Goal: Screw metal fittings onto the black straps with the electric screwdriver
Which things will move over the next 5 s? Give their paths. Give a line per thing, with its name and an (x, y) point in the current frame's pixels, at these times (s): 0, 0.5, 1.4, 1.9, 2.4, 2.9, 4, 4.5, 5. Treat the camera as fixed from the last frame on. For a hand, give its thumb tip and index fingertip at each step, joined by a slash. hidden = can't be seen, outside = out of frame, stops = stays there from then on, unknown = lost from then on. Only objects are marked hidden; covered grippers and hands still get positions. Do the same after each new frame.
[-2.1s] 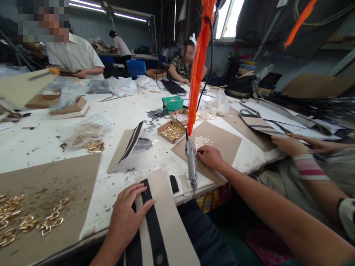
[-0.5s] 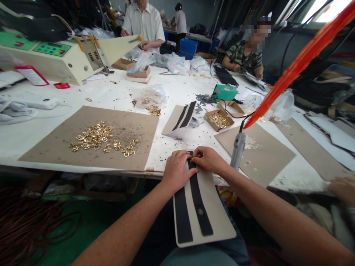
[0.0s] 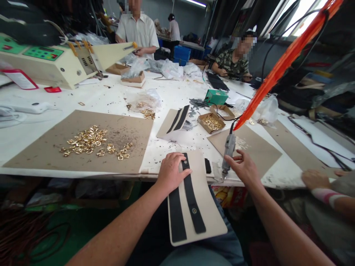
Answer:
grey electric screwdriver: (229, 153) (221, 138) (202, 134) (199, 137) (194, 138) (212, 145) (222, 152) stops
beige panel with black straps: (192, 201) (193, 200) (192, 202) (193, 201) (194, 203) (193, 198) hidden (251, 203) (326, 153)
right hand: (226, 156)/(236, 151) (210, 140)/(211, 142) (182, 140)/(188, 148) (180, 149)/(186, 150) (178, 149)/(184, 154) (211, 150)/(210, 146) unknown

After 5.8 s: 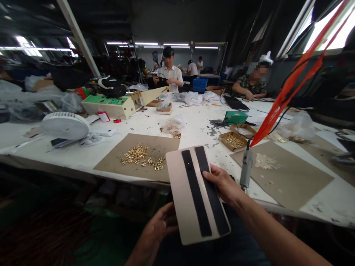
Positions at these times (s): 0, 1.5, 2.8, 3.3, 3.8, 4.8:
beige panel with black straps: (197, 194) (200, 234) hidden hidden (195, 220) (214, 227)
left hand: (168, 219)/(177, 203) (183, 216)/(184, 211) unknown
right hand: (202, 175)/(198, 171) (213, 174)/(210, 175) (211, 176)/(213, 179) (212, 176)/(209, 176) (212, 177)/(210, 177) (221, 186)/(225, 169)

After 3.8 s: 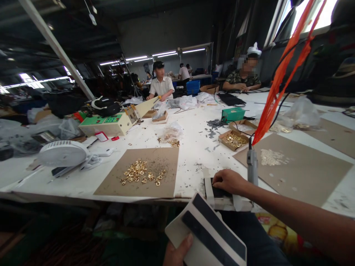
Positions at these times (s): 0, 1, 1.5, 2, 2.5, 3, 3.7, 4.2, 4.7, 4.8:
beige panel with black straps: (208, 236) (233, 238) (237, 234) (235, 222) (232, 219) (230, 211) (226, 203) (230, 209) stops
left hand: (190, 232)/(191, 228) (213, 194)/(210, 192) (217, 193)/(215, 190) (214, 181)/(212, 181) (213, 180)/(212, 177) (213, 180)/(211, 178) (212, 179)/(211, 175) (213, 178)/(216, 174) (218, 182)/(215, 176) (218, 182)/(214, 176)
right hand: (218, 185)/(216, 185) (228, 196)/(230, 175) (228, 197)/(228, 188) (222, 184)/(222, 174) (221, 182)/(221, 174) (221, 182)/(220, 173) (221, 182)/(218, 175) (221, 182)/(218, 176) (245, 179)/(240, 172) (276, 174)/(270, 171)

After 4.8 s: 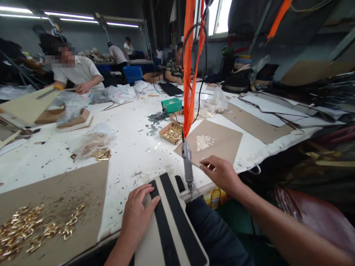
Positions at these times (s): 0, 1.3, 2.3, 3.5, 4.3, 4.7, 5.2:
grey electric screwdriver: (187, 164) (187, 164) (187, 164) (186, 169) (163, 162) (150, 166) (147, 172)
beige panel with black straps: (169, 225) (167, 224) (174, 239) (175, 240) (174, 244) (175, 251) (175, 254)
left hand: (157, 197)/(154, 191) (157, 211)/(152, 201) (158, 207)/(153, 199) (159, 203)/(154, 194) stops
right hand: (202, 168)/(199, 166) (198, 157)/(199, 158) (200, 151)/(201, 152) (175, 179)/(182, 175) (144, 174)/(154, 178) (129, 184)/(143, 187) (132, 196)/(141, 193)

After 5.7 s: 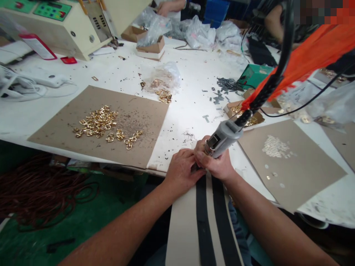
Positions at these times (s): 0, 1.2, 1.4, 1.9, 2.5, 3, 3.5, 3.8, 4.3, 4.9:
grey electric screwdriver: (221, 140) (267, 159) stops
beige panel with black straps: (205, 225) (204, 192) (205, 176) (179, 200) (132, 243) (160, 216) (153, 242) (167, 246) (171, 252) (174, 246)
small gold metal fitting: hidden hidden hidden hidden hidden (138, 136) (185, 140) (202, 162) (199, 161) (199, 163)
left hand: (203, 170)/(201, 162) (205, 183)/(202, 168) (206, 192)/(204, 173) unknown

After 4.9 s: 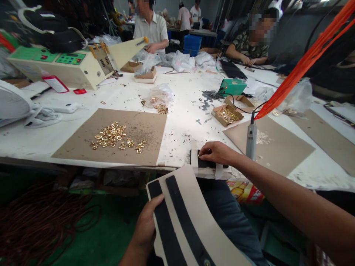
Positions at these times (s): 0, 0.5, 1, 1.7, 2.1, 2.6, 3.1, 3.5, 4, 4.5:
beige panel with black straps: (189, 222) (193, 213) (201, 210) (224, 207) (213, 188) (214, 183) (214, 183) (210, 179) (211, 180) (212, 187)
left hand: (165, 197)/(172, 195) (169, 183)/(175, 182) (177, 175)/(182, 174) (207, 172)/(203, 170) (202, 155)/(199, 154) (201, 153)/(198, 155) (201, 163)/(200, 166) (198, 154)/(198, 156) (198, 153)/(198, 153) (199, 153)/(200, 140)
right hand: (202, 158)/(201, 157) (205, 156)/(200, 152) (205, 155)/(201, 153) (211, 171)/(210, 171) (208, 153)/(209, 156) (207, 150)/(207, 153) (209, 161)/(214, 168) (205, 152)/(208, 158) (205, 153)/(207, 157) (205, 151)/(205, 151)

